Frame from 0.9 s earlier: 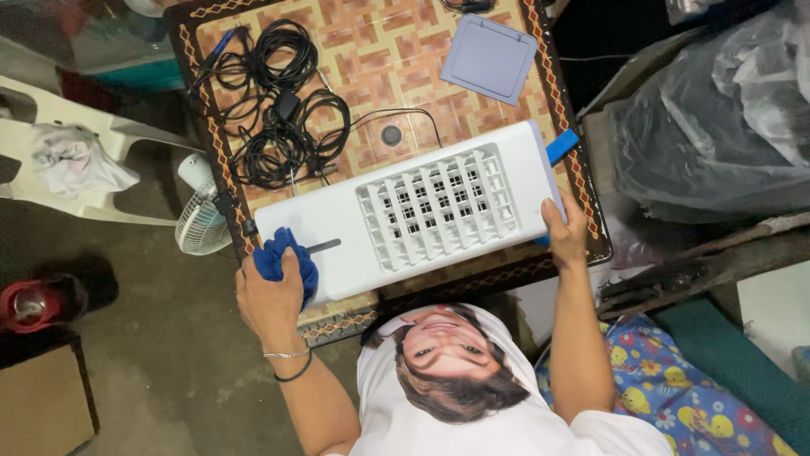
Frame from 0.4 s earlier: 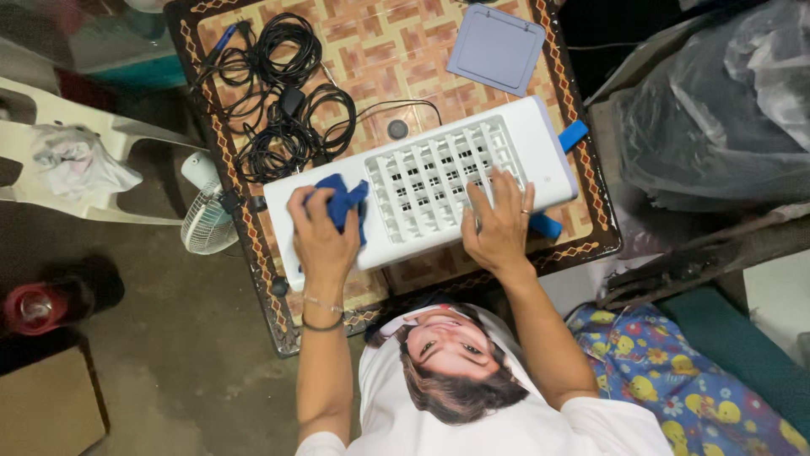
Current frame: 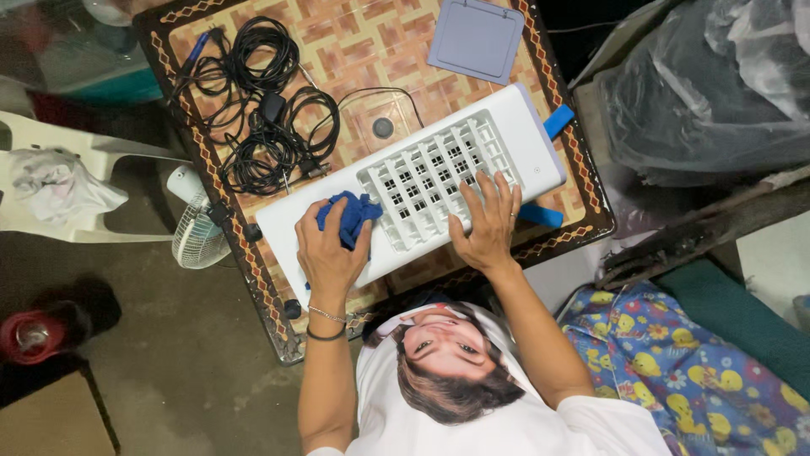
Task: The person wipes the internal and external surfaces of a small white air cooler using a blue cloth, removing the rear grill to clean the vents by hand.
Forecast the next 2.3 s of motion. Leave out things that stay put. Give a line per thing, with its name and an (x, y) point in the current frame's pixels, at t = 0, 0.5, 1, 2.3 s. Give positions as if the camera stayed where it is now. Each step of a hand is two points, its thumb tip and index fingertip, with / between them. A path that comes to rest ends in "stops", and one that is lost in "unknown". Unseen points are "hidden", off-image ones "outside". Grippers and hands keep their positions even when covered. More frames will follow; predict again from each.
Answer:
white air cooler: (409, 194) (394, 204) (393, 202) (421, 202)
blue cloth: (347, 218) (344, 218) (353, 223) (394, 262)
left hand: (364, 223)/(343, 199) (356, 222)/(333, 202) (381, 234)/(361, 213) (410, 274)/(401, 253)
right hand: (450, 217)/(461, 184) (524, 217)/(550, 194) (498, 171)/(514, 134) (389, 190)/(394, 148)

